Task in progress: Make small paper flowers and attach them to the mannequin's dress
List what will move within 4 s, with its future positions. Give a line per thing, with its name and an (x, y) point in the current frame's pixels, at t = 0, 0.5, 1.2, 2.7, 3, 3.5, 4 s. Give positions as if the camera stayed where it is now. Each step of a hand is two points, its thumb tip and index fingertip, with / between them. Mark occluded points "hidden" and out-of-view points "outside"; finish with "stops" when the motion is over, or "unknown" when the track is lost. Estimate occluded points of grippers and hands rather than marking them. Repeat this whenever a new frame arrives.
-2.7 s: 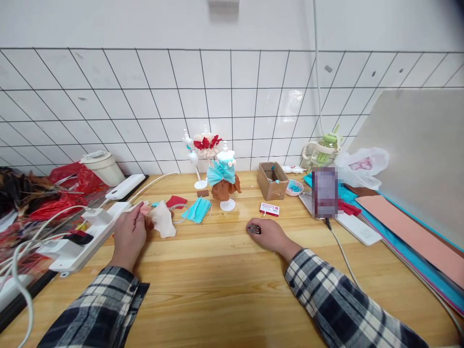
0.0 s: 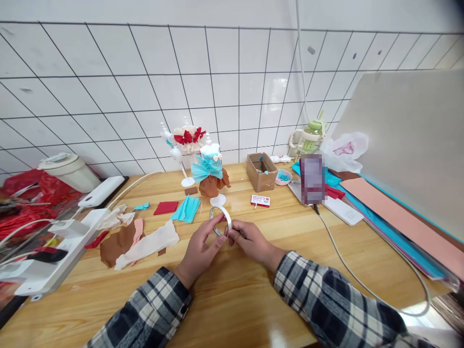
white double-sided tape roll: (221, 221) (221, 220) (221, 221) (222, 220) (214, 228) (216, 228) (220, 219)
black metal tweezers: (239, 233) (243, 230) (246, 220) (246, 223) (242, 231) (241, 230) (240, 234)
left hand: (222, 237)/(222, 217) (227, 237)/(233, 224) (227, 238)/(235, 228) (225, 235)/(225, 231) (221, 227)/(229, 229) (222, 227)/(228, 236) (226, 232)/(229, 235)
right hand: (229, 233)/(229, 242) (231, 232)/(229, 235) (236, 225)/(235, 229) (237, 225)/(235, 222) (233, 233)/(231, 234) (231, 232)/(229, 232) (235, 234)/(239, 239)

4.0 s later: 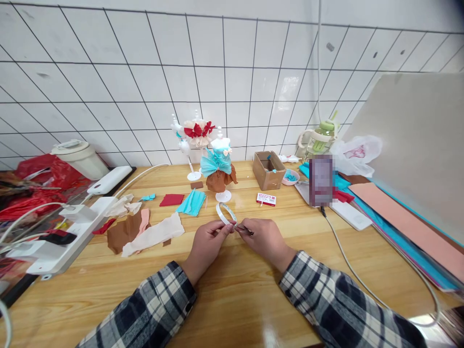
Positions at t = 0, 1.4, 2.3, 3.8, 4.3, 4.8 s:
white double-sided tape roll: (226, 214) (216, 210) (213, 210) (209, 210) stops
black metal tweezers: (245, 230) (248, 224) (236, 225) (235, 227) (234, 227) (249, 220)
left hand: (232, 226)/(235, 230) (228, 220)/(229, 221) (224, 220)/(219, 211) (233, 225)/(224, 208) (233, 227)/(222, 206) (234, 229)/(224, 206)
right hand: (240, 230)/(244, 235) (236, 228)/(237, 232) (234, 229)/(234, 235) (235, 227)/(236, 236) (233, 228)/(235, 237) (238, 223)/(239, 223)

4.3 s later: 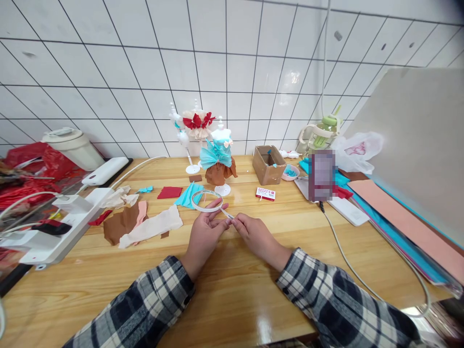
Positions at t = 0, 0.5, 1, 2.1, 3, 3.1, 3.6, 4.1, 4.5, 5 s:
black metal tweezers: (233, 220) (248, 213) (244, 218) (233, 219) (251, 213) (245, 217) (243, 214) (241, 220) stops
right hand: (232, 222)/(234, 230) (237, 216)/(238, 217) (236, 220)/(237, 206) (234, 219)/(236, 229) (238, 214)/(238, 212) (235, 220)/(234, 217) (235, 221)/(235, 224) (234, 223)/(234, 226) (235, 223)/(233, 225) (236, 219)/(230, 217)

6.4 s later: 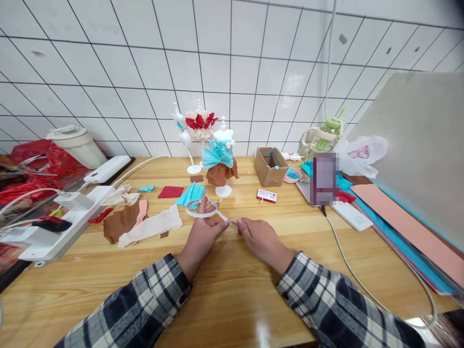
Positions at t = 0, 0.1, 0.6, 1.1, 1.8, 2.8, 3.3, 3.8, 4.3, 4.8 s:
white double-sided tape roll: (202, 209) (202, 209) (201, 208) (203, 208) (202, 209) (203, 211) (202, 210) (212, 212) (199, 210) (200, 210)
black metal tweezers: (234, 223) (234, 223) (234, 222) (235, 225) (235, 224) (233, 225) (254, 211) (253, 216) (233, 224) (229, 222)
left hand: (229, 221)/(205, 196) (229, 221)/(205, 197) (229, 221)/(206, 195) (233, 223)/(207, 195) (234, 224)/(210, 195) (232, 223)/(210, 195) (233, 222)/(210, 193) (239, 231)/(218, 196) (229, 219)/(204, 194) (231, 222)/(206, 194)
right hand: (239, 222)/(240, 232) (239, 222)/(241, 233) (239, 221)/(241, 235) (236, 224)/(240, 233) (236, 224)/(236, 232) (235, 224)/(239, 233) (242, 214)/(243, 207) (241, 220)/(241, 220) (240, 220)/(239, 234) (233, 226)/(236, 235)

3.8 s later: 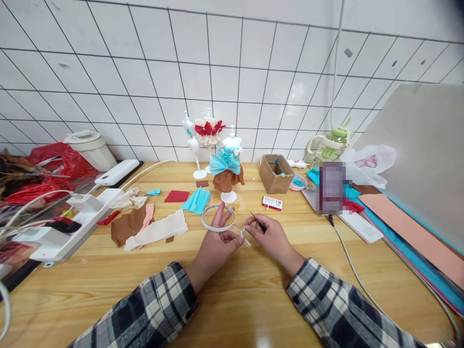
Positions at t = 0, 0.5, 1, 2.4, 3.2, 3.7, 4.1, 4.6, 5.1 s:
white double-sided tape roll: (218, 217) (205, 215) (207, 215) (211, 216) (216, 217) (222, 220) (217, 219) (215, 218) (210, 218)
black metal tweezers: (259, 223) (239, 230) (235, 229) (238, 229) (251, 228) (254, 221) (252, 225) (248, 231) (252, 234)
left hand: (245, 238)/(225, 202) (235, 226)/(210, 200) (238, 229)/(212, 200) (244, 233)/(218, 201) (248, 236)/(228, 204) (244, 235)/(224, 203) (241, 232)/(219, 199) (238, 230)/(216, 202) unknown
right hand: (247, 227)/(246, 227) (247, 227)/(245, 242) (239, 232)/(242, 242) (240, 233)/(243, 241) (242, 234)/(240, 227) (245, 228)/(247, 230) (241, 232)/(242, 233) (242, 232)/(238, 228) (244, 232)/(244, 238)

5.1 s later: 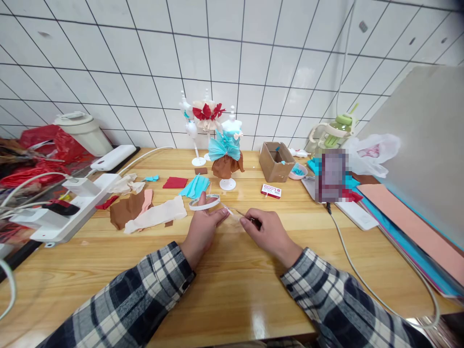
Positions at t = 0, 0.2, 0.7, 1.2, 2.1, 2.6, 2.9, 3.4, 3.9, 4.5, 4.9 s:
white double-sided tape roll: (208, 204) (206, 204) (209, 203) (211, 205) (212, 204) (211, 204) (218, 206) (208, 202) (212, 203) stops
black metal tweezers: (249, 218) (236, 213) (236, 215) (246, 219) (239, 217) (254, 212) (256, 208) (236, 216) stops
right hand: (242, 216)/(242, 223) (240, 216)/(244, 229) (238, 217)/(243, 228) (236, 219)/(241, 225) (238, 218)/(243, 229) (243, 215)/(242, 208) (246, 213)/(244, 211) (241, 216)/(242, 229) stops

